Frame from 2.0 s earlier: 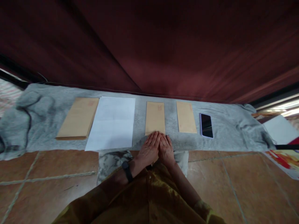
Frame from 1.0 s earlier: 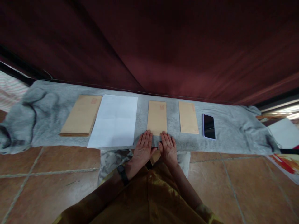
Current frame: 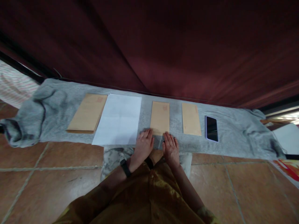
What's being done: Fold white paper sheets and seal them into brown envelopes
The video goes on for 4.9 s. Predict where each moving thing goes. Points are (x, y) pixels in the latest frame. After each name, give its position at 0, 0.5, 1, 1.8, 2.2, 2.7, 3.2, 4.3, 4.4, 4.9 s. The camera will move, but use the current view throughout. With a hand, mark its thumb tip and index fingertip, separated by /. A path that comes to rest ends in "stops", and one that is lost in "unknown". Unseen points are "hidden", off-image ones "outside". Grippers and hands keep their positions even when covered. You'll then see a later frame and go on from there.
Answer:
brown envelope: (160, 118) (160, 117) (164, 112) (164, 119) (161, 118) stops
left hand: (153, 138)/(152, 130) (153, 132)/(151, 125) (166, 131)/(163, 126) (158, 133)/(156, 131) (154, 132)/(154, 129) (151, 132)/(151, 126) (163, 146)/(163, 135) (157, 148)/(160, 136) (155, 147)/(160, 136) (159, 151)/(158, 136)
right hand: (165, 143)/(164, 134) (164, 143)/(164, 134) (166, 136)/(164, 130) (160, 135)/(160, 137) unknown

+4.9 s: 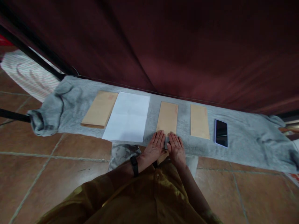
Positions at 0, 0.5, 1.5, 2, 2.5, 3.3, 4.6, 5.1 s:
brown envelope: (168, 118) (168, 118) (168, 117) (168, 116) (168, 116) (172, 128) (206, 118) (202, 120)
left hand: (165, 151)/(165, 136) (161, 148)/(158, 133) (158, 142)/(158, 132) (157, 141)/(158, 132) (164, 134)/(162, 133) (166, 143)/(164, 141) (173, 138)/(169, 136) (172, 139)/(169, 137)
right hand: (168, 144)/(169, 135) (172, 145)/(173, 135) (173, 134)/(174, 131) (167, 131)/(165, 134) unknown

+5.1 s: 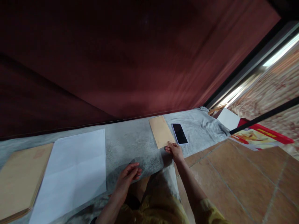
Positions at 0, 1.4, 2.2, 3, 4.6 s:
white paper sheet: (75, 169) (75, 169) (75, 169) (76, 169) (124, 156)
left hand: (139, 167)/(139, 165) (142, 174)/(143, 172) (133, 173)/(136, 169) (67, 188)/(49, 187) (111, 172)/(108, 161)
right hand: (167, 141)/(170, 146) (166, 142)/(168, 147) (160, 151)/(157, 149) (110, 168)/(107, 168) unknown

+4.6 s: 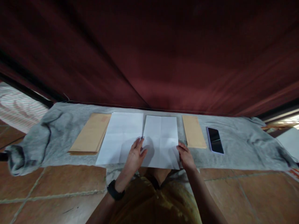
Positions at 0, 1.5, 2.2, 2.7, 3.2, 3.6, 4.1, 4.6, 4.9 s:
white paper sheet: (161, 140) (162, 142) (166, 139) (153, 116) (160, 139) (164, 146) (162, 151) stops
left hand: (145, 149)/(144, 139) (150, 170)/(155, 154) (150, 159)/(155, 155) (142, 143)/(136, 144) (158, 162)/(153, 158) (145, 165)/(143, 163) (146, 164)/(139, 153) unknown

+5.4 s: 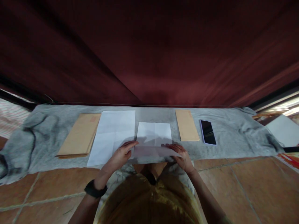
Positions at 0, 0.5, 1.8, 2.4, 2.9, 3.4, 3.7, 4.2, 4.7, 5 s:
white paper sheet: (154, 144) (156, 134) stops
left hand: (132, 153)/(135, 144) (140, 144)/(137, 134) (140, 142)/(139, 134) (150, 139)/(150, 146) (142, 133)/(152, 130) (156, 141)/(158, 131) (156, 141)/(157, 131) (154, 140)/(153, 131) (154, 137)/(152, 127) (158, 136)/(157, 127)
right hand: (171, 155)/(168, 148) (170, 142)/(170, 137) (178, 139)/(175, 136) (175, 137)/(172, 138) (166, 141)/(164, 134) (157, 139)/(157, 130) (156, 139)/(157, 130) (159, 139)/(161, 129) (161, 139)/(163, 130) (161, 138)/(164, 129)

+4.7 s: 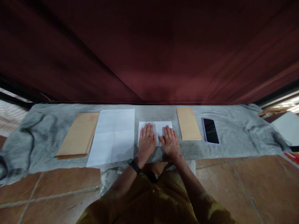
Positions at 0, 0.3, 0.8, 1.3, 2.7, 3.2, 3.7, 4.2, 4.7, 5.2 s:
left hand: (154, 136)/(152, 126) (158, 135)/(157, 125) (155, 137)/(156, 127) (152, 139)/(150, 129) (153, 157)/(152, 144) (150, 157)/(146, 144) (150, 152)/(150, 141) (153, 152)/(152, 141) (151, 152)/(152, 141) (157, 143)/(158, 135)
right hand: (161, 138)/(164, 129) (162, 137)/(164, 128) (153, 135)/(154, 127) (159, 138)/(160, 129) (165, 152)/(164, 141) (171, 154)/(171, 142) (158, 148)/(156, 138) (154, 135)/(153, 127) (154, 144)/(153, 134) (156, 153)/(155, 144)

